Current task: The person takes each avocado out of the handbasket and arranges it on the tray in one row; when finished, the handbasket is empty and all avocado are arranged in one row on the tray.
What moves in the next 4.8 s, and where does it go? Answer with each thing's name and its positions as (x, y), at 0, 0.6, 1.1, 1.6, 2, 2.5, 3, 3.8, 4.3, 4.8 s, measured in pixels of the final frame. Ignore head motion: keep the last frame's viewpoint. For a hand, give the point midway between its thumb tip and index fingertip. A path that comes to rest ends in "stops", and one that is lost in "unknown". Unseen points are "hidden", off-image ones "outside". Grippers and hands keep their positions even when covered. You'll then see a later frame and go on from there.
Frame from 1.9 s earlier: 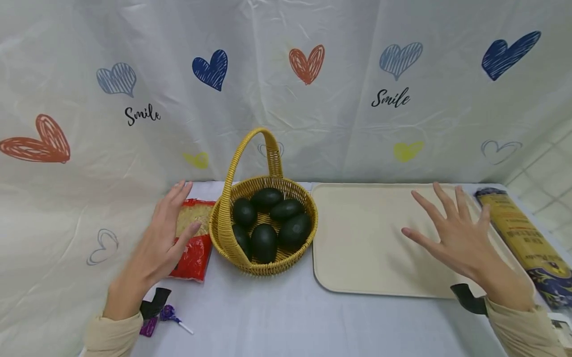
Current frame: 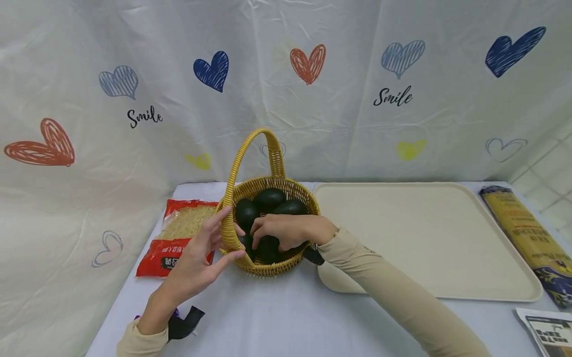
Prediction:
dark green avocado: (268, 247) (267, 248) (266, 248) (269, 227) (293, 201) (347, 196) (360, 213) (346, 220) (336, 226) (333, 229)
right hand: (274, 250) (275, 250) (274, 254) (273, 231) (298, 206) (350, 201) (364, 216) (352, 221) (345, 218) (334, 225)

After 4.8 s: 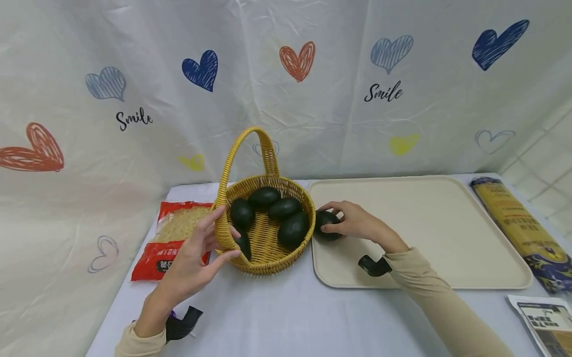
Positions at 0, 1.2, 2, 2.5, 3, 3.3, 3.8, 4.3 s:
dark green avocado: (293, 229) (293, 229) (291, 233) (281, 240) (267, 244) (265, 244) stops
right hand: (328, 221) (329, 208) (287, 222) (279, 236) (264, 242) stops

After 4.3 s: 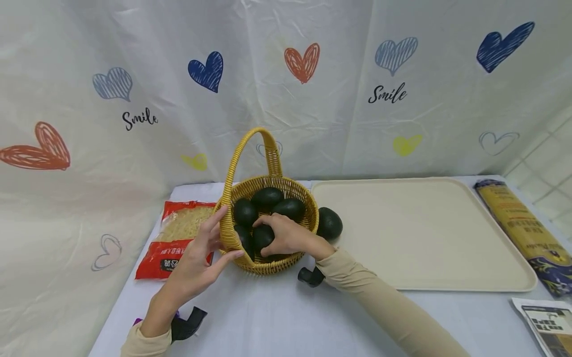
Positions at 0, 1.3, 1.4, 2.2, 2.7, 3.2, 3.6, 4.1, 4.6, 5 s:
dark green avocado: (265, 241) (376, 203) (376, 207) (369, 224) (364, 224) (357, 222) stops
right hand: (265, 241) (376, 198) (376, 202) (369, 218) (366, 219) (359, 218) (359, 218) (372, 196) (333, 179) (292, 204)

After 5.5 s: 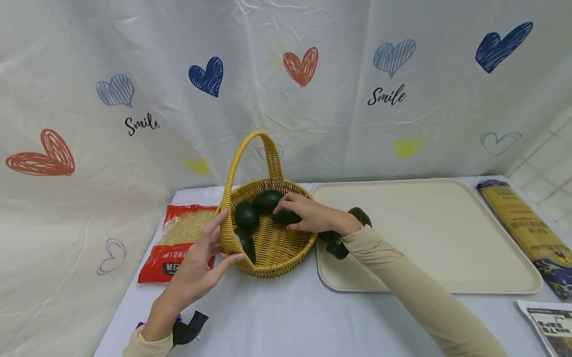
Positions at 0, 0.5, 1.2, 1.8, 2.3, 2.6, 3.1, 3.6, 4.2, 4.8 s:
dark green avocado: (288, 215) (287, 226) (283, 239) (280, 240) (283, 239) (285, 223) (347, 199) (404, 214) (389, 226) (386, 226)
right hand: (288, 223) (287, 230) (280, 240) (275, 243) (281, 241) (284, 226) (344, 198) (404, 208) (389, 221) (388, 219)

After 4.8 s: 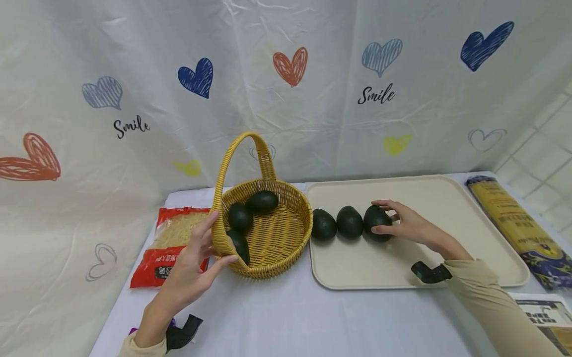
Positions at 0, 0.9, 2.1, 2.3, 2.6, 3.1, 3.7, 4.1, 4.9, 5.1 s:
right hand: (380, 216) (382, 214) (386, 214) (384, 214) (380, 214) (384, 212) (347, 182) (269, 197) (262, 207) (262, 209)

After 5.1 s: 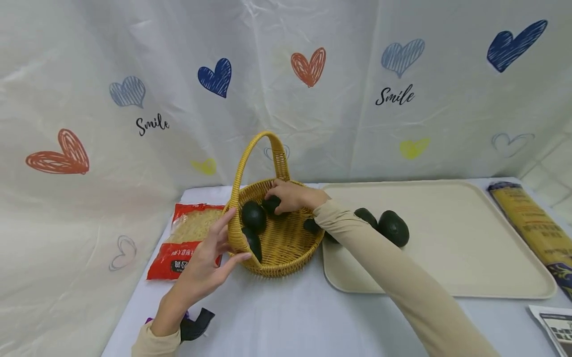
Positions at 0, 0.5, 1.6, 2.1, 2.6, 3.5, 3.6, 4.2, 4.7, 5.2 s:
dark green avocado: (275, 206) (287, 221) (293, 239) (292, 240) (312, 212) (446, 221) (449, 223) (436, 233) (429, 231) (425, 231)
right hand: (276, 208) (285, 222) (286, 235) (285, 236) (310, 206) (450, 213) (451, 215) (436, 224) (431, 219) (428, 224)

